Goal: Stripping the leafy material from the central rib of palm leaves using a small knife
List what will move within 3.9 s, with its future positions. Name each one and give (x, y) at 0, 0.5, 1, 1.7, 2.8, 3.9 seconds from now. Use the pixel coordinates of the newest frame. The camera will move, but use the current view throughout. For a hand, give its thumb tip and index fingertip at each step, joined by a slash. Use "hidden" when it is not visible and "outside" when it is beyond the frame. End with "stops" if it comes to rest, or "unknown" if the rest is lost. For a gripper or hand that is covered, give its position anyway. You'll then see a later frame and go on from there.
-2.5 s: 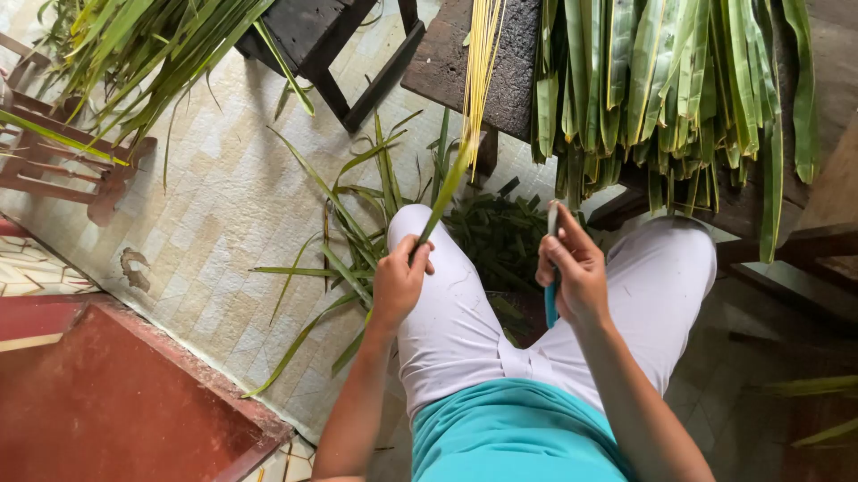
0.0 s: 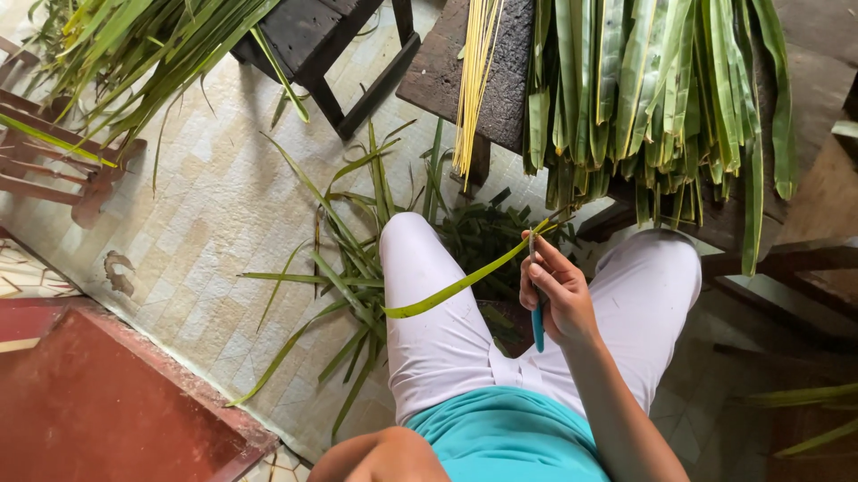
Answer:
small knife with teal handle: (535, 295) (531, 293) (531, 291) (535, 286) (523, 296) (506, 318)
green palm leaf: (476, 277) (473, 276) (487, 256) (486, 272) (475, 265) (471, 261)
right hand: (532, 268)/(529, 231) (527, 268)/(524, 232) (527, 265)/(524, 228) (530, 253)/(524, 222) (515, 269)/(524, 223) (491, 294)/(490, 246)

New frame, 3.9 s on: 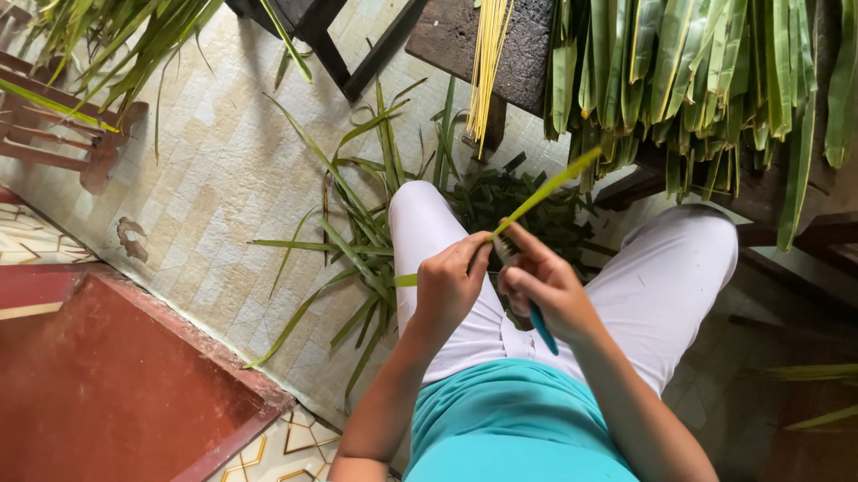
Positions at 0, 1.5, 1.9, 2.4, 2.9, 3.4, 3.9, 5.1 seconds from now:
left hand: (488, 242)/(490, 238) (492, 241)/(500, 224) (490, 236)/(496, 227) (500, 240)/(501, 230) (494, 233)/(502, 223) (492, 231)/(500, 222) (497, 237)/(503, 228) (507, 239)/(511, 218)
right hand: (511, 272)/(511, 221) (507, 262)/(500, 217) (506, 259)/(499, 218) (518, 248)/(512, 210) (512, 259)/(507, 218) (508, 260)/(505, 218) (522, 248)/(521, 212) (528, 245)/(519, 209)

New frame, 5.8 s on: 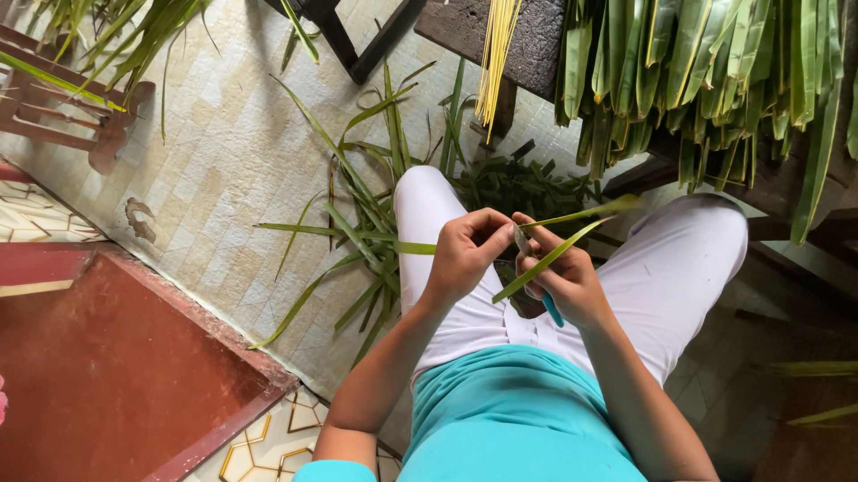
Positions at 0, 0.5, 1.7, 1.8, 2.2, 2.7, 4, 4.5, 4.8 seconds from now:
small knife with teal handle: (539, 278) (537, 280) (541, 285) (543, 284) (545, 289) (546, 284) (544, 285) (543, 289) (569, 267)
green palm leaf: (509, 228) (509, 241) (515, 245) (516, 242) (519, 245) (521, 245) (505, 250) (497, 251) (494, 259)
left hand: (516, 229)/(519, 235) (517, 230)/(518, 243) (526, 241)/(531, 256) (526, 241)/(529, 258) (528, 245)/(531, 249) (528, 241)/(532, 257) (503, 247)/(508, 264) (492, 250)/(495, 268) (492, 257)/(495, 277)
right hand: (527, 263)/(520, 217) (527, 266)/(521, 221) (536, 273)/(530, 227) (534, 267)/(530, 225) (534, 272)/(531, 225) (533, 267)/(533, 227) (535, 252)/(530, 214) (526, 269)/(525, 218) (571, 224)/(570, 186)

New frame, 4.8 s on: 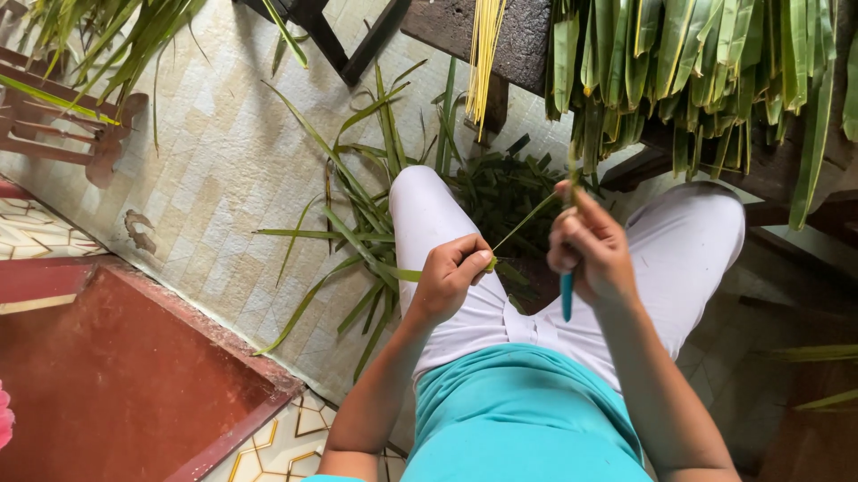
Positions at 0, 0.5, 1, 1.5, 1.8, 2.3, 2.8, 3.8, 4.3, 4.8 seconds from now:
small knife with teal handle: (567, 261) (559, 272) (544, 293) (530, 297) (535, 285) (572, 252) (536, 281) (539, 281) (542, 282) (576, 246)
green palm leaf: (491, 256) (498, 247) (505, 230) (511, 232) (516, 237) (496, 242) (506, 229) (491, 242) (489, 243) (477, 261)
left hand: (489, 254)/(491, 274) (508, 255)/(517, 249) (500, 238)/(507, 231) (501, 233)/(507, 230) (510, 232)/(513, 235) (490, 244)/(492, 238) (502, 230)/(505, 222) (486, 243)/(490, 236) (489, 243)/(491, 240) (479, 263)/(483, 265)
right hand: (567, 218)/(565, 179) (556, 235)/(546, 198) (530, 263)/(531, 204) (516, 263)/(512, 214) (522, 248)/(514, 211) (571, 205)/(564, 174) (522, 248)/(518, 211) (525, 244)/(521, 206) (526, 249)/(523, 208) (572, 200)/(568, 160)

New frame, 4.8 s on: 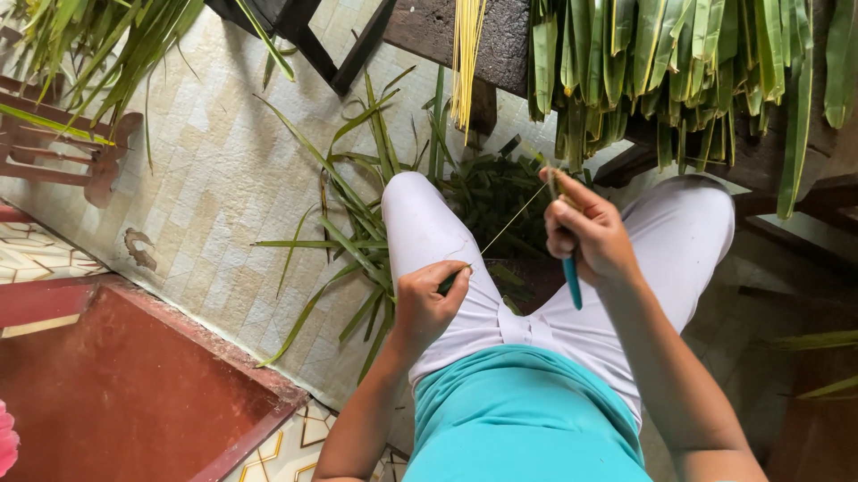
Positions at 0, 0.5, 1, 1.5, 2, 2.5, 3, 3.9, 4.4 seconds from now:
small knife with teal handle: (564, 249) (525, 285) (598, 231) (548, 267) (515, 295) (542, 276) (550, 264) (511, 301) (515, 286)
green palm leaf: (466, 268) (474, 258) (443, 280) (469, 256) (477, 242) (467, 254) (473, 256) (491, 242) (493, 244)
left hand: (469, 270)/(472, 272) (473, 257)/(479, 268) (447, 276)/(452, 282) (475, 266)/(477, 265) (475, 252)/(482, 264) (466, 264)/(472, 276) (473, 266)/(477, 275) (487, 237)/(487, 237) (488, 236)/(489, 245)
right hand: (557, 204)/(552, 165) (514, 251)/(505, 214) (601, 178)/(595, 139) (544, 227)/(533, 191) (502, 266)/(495, 229) (528, 234)/(522, 189) (545, 220)/(541, 185) (497, 259)/(489, 218) (501, 256)/(494, 220)

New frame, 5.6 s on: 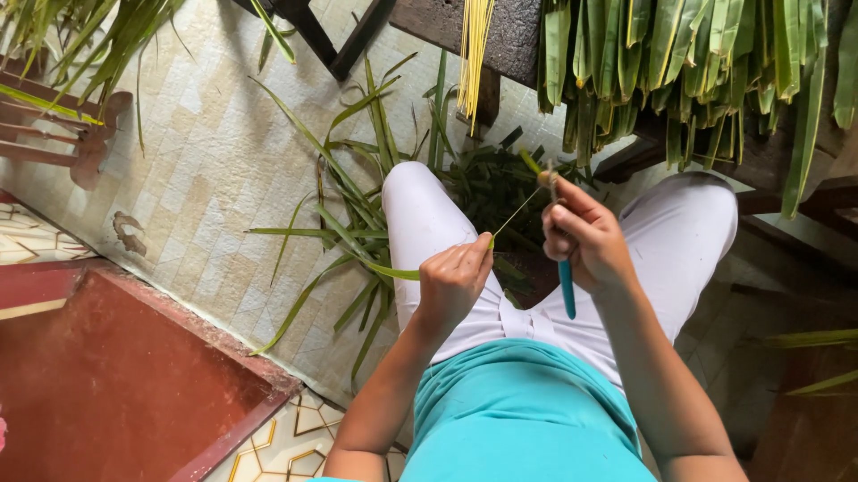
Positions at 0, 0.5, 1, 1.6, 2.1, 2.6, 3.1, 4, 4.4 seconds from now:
small knife with teal handle: (562, 252) (547, 256) (478, 278) (500, 229) (527, 248) (550, 229) (567, 229) (538, 261) (547, 261)
green palm leaf: (488, 242) (475, 243) (448, 229) (450, 232) (460, 239) (464, 254) (457, 248) (481, 236) (481, 237)
left hand: (487, 244)/(487, 235) (487, 251)/(483, 227) (456, 237)/(454, 237) (460, 236)/(457, 237) (470, 244)/(469, 241) (469, 263)/(471, 261) (466, 256)/(467, 254) (481, 247)/(486, 256) (480, 248)/(485, 257)
right hand: (556, 209)/(550, 171) (542, 214)/(534, 178) (452, 305)/(472, 232) (488, 247)/(499, 204) (514, 213)/(508, 175) (540, 194)/(540, 153) (560, 180)/(563, 142) (530, 222)/(527, 188) (537, 218)/(535, 179)

